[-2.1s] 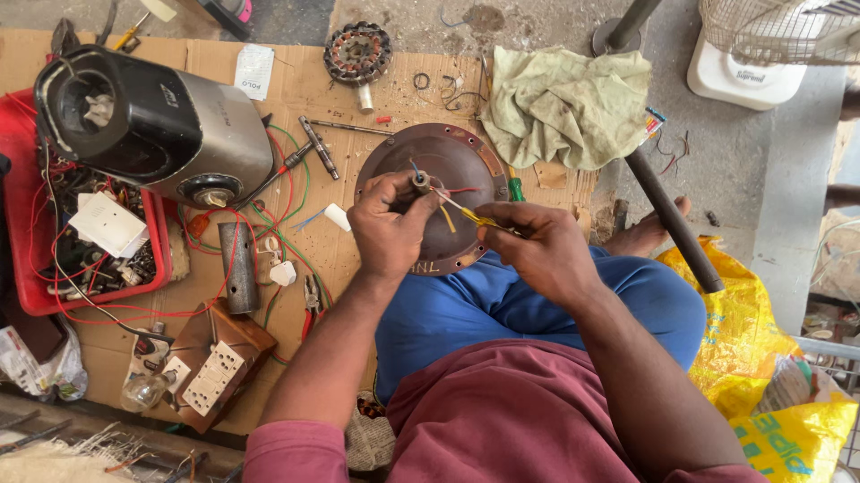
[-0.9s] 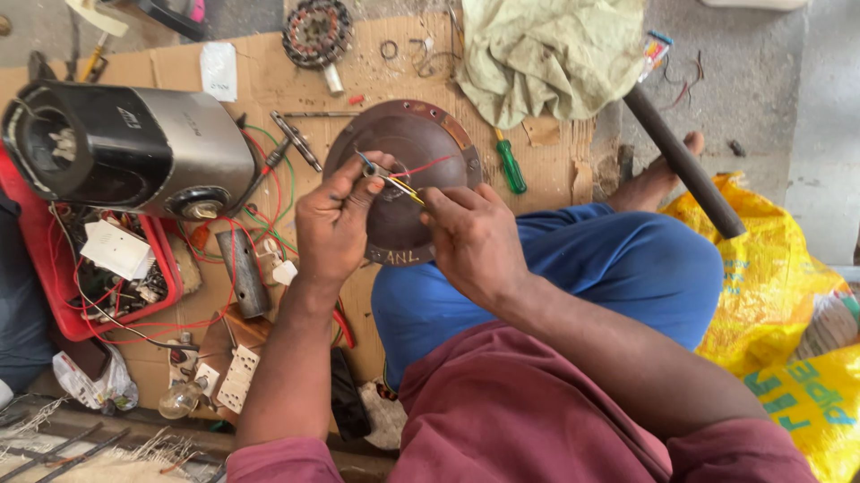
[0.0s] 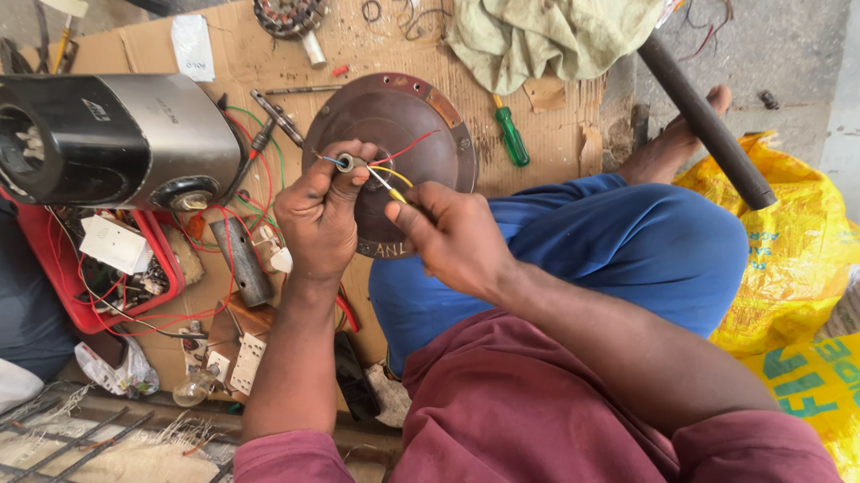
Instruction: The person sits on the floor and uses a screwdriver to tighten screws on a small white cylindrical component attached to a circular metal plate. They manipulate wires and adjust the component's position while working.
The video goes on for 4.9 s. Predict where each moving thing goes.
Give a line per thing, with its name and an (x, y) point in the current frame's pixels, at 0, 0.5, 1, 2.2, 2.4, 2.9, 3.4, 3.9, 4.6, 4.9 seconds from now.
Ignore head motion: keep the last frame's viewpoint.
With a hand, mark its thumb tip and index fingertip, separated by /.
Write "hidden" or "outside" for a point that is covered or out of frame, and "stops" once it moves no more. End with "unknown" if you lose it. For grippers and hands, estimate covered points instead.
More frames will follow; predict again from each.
yellow-handled screwdriver: (400, 200) (408, 195) (401, 216) (411, 152) (407, 163) (405, 152) (407, 165) (473, 157) (399, 162) (484, 203)
round brown fan motor housing with shaft and wires: (390, 164) (401, 162) (390, 163) (387, 170) (388, 179) (388, 171) (385, 178) (389, 186) (344, 221) (345, 215)
left hand: (362, 169)/(357, 146) (363, 171)/(360, 137) (370, 170)/(352, 150) (351, 124)/(338, 130) (357, 122)/(345, 142) (346, 135)/(334, 132) (354, 132)/(338, 146) (356, 130)/(338, 158) (341, 196)/(334, 175) (352, 180)/(348, 164)
right hand: (395, 211)/(401, 217) (403, 208)/(419, 206) (403, 203)/(395, 228) (401, 143)/(423, 146) (400, 182)/(414, 151) (399, 173)/(413, 143) (410, 184)/(420, 163) (476, 136)/(473, 131) (388, 191)/(405, 191) (452, 223)/(474, 249)

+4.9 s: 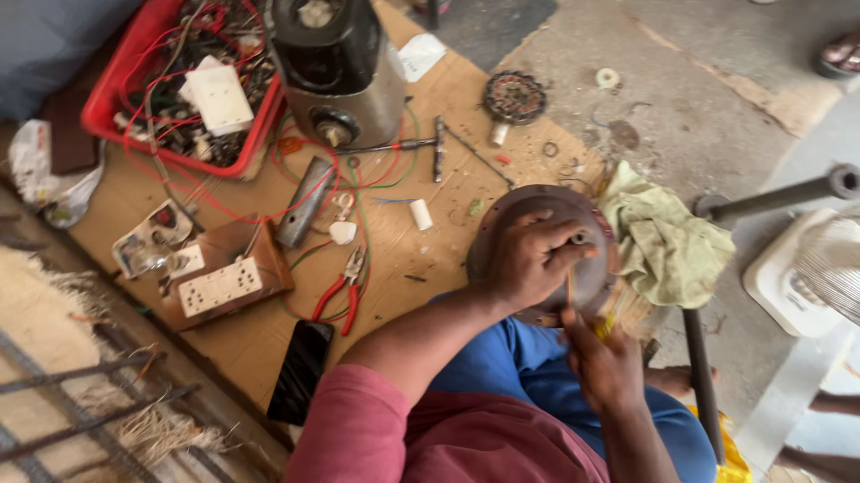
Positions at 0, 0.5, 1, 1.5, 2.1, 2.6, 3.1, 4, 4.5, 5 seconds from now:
yellow-handled screwdriver: (606, 323) (740, 395) (737, 408) (737, 415) (706, 285) (616, 246) (616, 223) (655, 313) (611, 307) (609, 305)
round brown fan motor housing with shaft and wires: (542, 255) (561, 247) (561, 247) (561, 247) (561, 247) (560, 257) (560, 255) (577, 257) stops
cream plastic capacitor clamp: (343, 204) (343, 204) (361, 206) (349, 209) (404, 218) (525, 275) (564, 303) (601, 251) stops
left hand: (592, 247)/(593, 235) (347, 208)/(345, 206) (360, 212)/(359, 210) (355, 220)/(355, 218) (412, 242)/(415, 237) (517, 302)/(517, 283) (549, 319)/(556, 293) (595, 263)/(588, 237) (597, 262)/(597, 234) (595, 263)/(594, 241)
right hand: (571, 316)/(566, 343) (701, 376)/(702, 390) (702, 396)/(697, 388) (708, 402)/(703, 402) (671, 275)/(666, 273) (576, 251)/(577, 232) (570, 245)/(590, 241) (667, 298)/(661, 280) (611, 325)/(618, 307) (611, 321)/(615, 304)

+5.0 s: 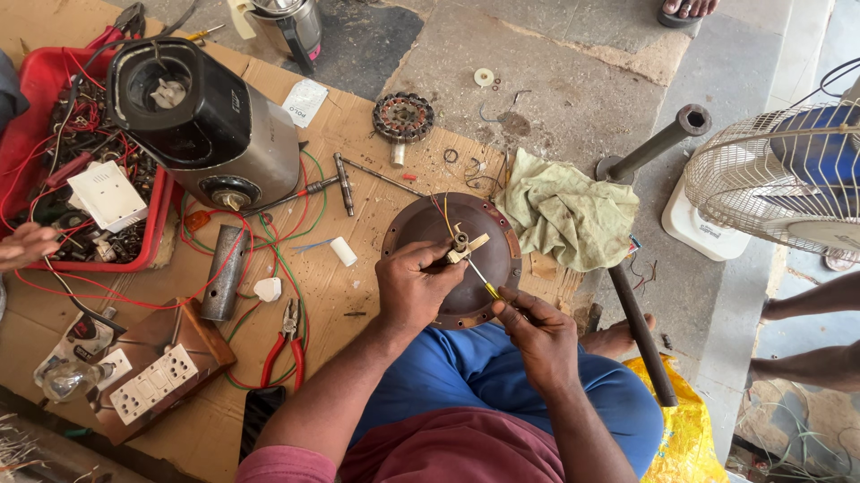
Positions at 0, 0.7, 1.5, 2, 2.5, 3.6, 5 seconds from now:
yellow-handled screwdriver: (494, 294) (498, 296) (492, 292) (500, 301) (501, 291) (498, 298) (663, 264)
left hand: (461, 262)/(456, 243) (462, 261)/(454, 250) (461, 259)/(455, 245) (463, 264)/(455, 252) (456, 264)/(445, 257) (465, 268)/(454, 262) (446, 267)/(430, 237)
right hand: (498, 308)/(501, 292) (497, 305)/(506, 289) (497, 292)/(497, 299) (503, 296)/(493, 305) (506, 300)/(516, 286) (507, 295)/(496, 304) (621, 272)/(609, 261)

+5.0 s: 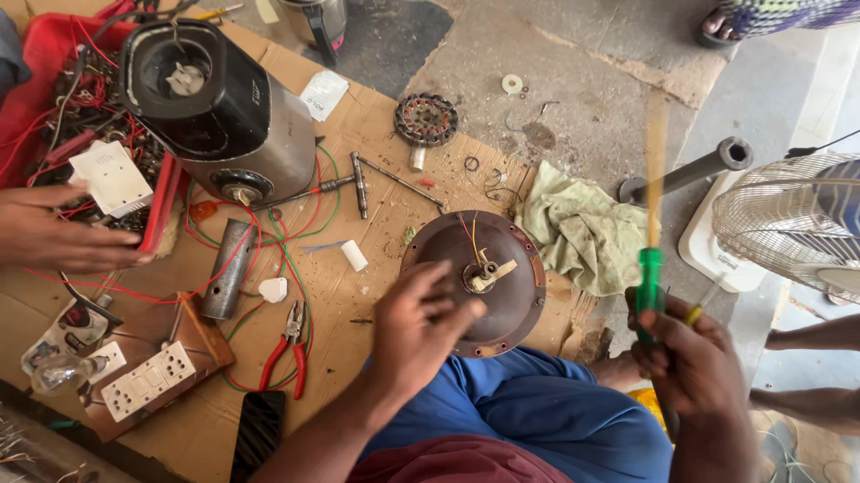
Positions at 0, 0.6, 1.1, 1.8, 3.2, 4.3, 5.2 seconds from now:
yellow-handled screwdriver: (692, 317) (569, 377) (529, 336) (523, 333) (520, 327) stops
green-handled screwdriver: (652, 255) (47, 330) hidden hidden hidden hidden hidden
left hand: (474, 305)/(457, 270) (52, 286)/(43, 269) (157, 288)/(128, 266) (493, 287)/(487, 272) (501, 287)/(493, 271) (506, 280)/(496, 266) (503, 271)/(495, 258)
right hand: (648, 321)/(634, 307) (569, 391)/(561, 344) (535, 357)/(535, 335) (516, 352)/(523, 330) (514, 344)/(521, 325) (514, 335)/(521, 321) (532, 321)/(518, 319)

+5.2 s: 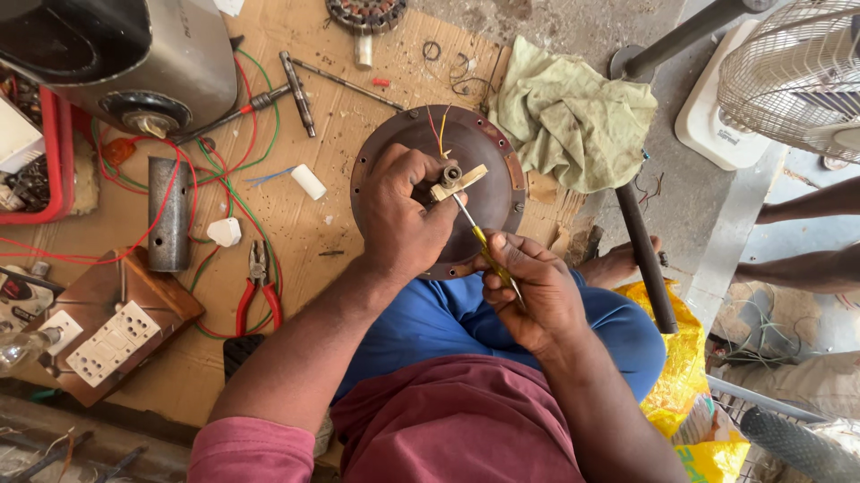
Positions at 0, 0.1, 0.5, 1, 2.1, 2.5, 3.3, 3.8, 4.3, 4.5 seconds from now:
yellow-handled screwdriver: (485, 246) (482, 247) (480, 240) (486, 245) (504, 216) (493, 202) (482, 193) (477, 198) (479, 198) (531, 203)
round brown fan motor housing with shaft and wires: (438, 192) (437, 195) (440, 197) (440, 199) (431, 206) (417, 221) (410, 231) (403, 242) (414, 238) (414, 244)
cream plastic capacitor clamp: (458, 182) (457, 184) (457, 188) (450, 186) (443, 193) (422, 209) (408, 202) (398, 201) (407, 198) (407, 206)
white cylindrical capacitor with blue leads: (308, 181) (308, 181) (308, 181) (308, 181) (315, 197) (361, 233) (383, 210) (408, 183) (410, 189) (402, 213)
left hand: (458, 187)/(446, 173) (460, 188)/(445, 175) (461, 188)/(445, 176) (369, 178)/(366, 159) (308, 186)/(284, 187) (341, 248)/(338, 211) (371, 228)/(372, 206) (413, 209)/(392, 188) (380, 244)/(376, 223) (327, 239)/(302, 205)
right hand: (500, 239)/(484, 238) (497, 242)/(484, 238) (482, 247)/(491, 235) (496, 257)/(486, 256) (466, 233)/(472, 195) (458, 223)/(454, 194) (440, 216)/(439, 199) (437, 218)/(436, 197) (440, 217)/(446, 193) (497, 208)/(502, 186)

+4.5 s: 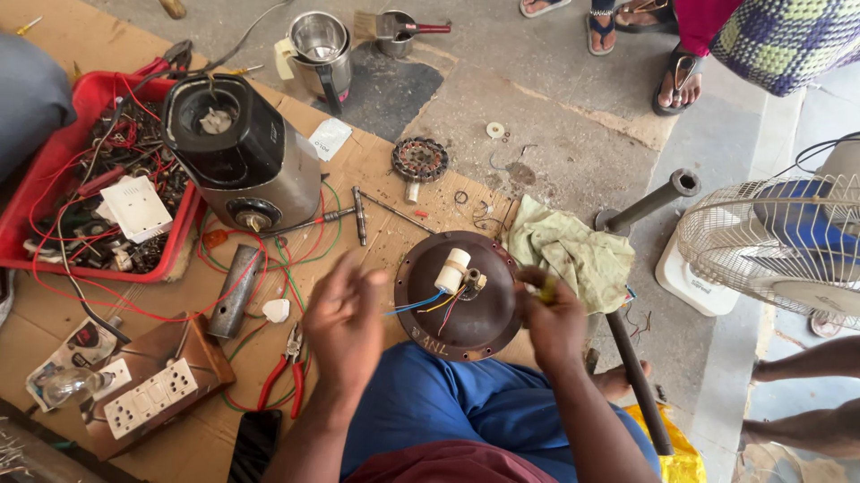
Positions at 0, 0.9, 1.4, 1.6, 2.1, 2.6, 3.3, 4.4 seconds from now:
yellow-handled screwdriver: (546, 288) (531, 305) (531, 325) (532, 322) (534, 332) (563, 313) (528, 288) (491, 336)
round brown fan motor housing with shaft and wires: (458, 295) (474, 284) (463, 293) (463, 288) (477, 283) (483, 276) (476, 280) (482, 276)
cream plastic capacitor clamp: (457, 267) hidden hidden (498, 244) (481, 256) (489, 278) hidden (483, 264)
white cylindrical capacitor with blue leads: (453, 271) (483, 277) (503, 281) (490, 246) (479, 253) (493, 282) (497, 275) (463, 265)
left hand: (401, 280)/(384, 258) (486, 290)/(467, 258) (493, 203)/(422, 256) (485, 194)/(405, 247) (473, 253)/(469, 215) (467, 278)/(477, 247) (459, 278)/(505, 252) (499, 274)/(469, 254)
right hand: (519, 289)/(523, 274) (522, 300)/(510, 317) (543, 294)/(512, 311) (576, 296)/(519, 310) (552, 309)/(522, 315) (551, 305)/(540, 307) (499, 286)/(506, 274) (465, 337)/(468, 331)

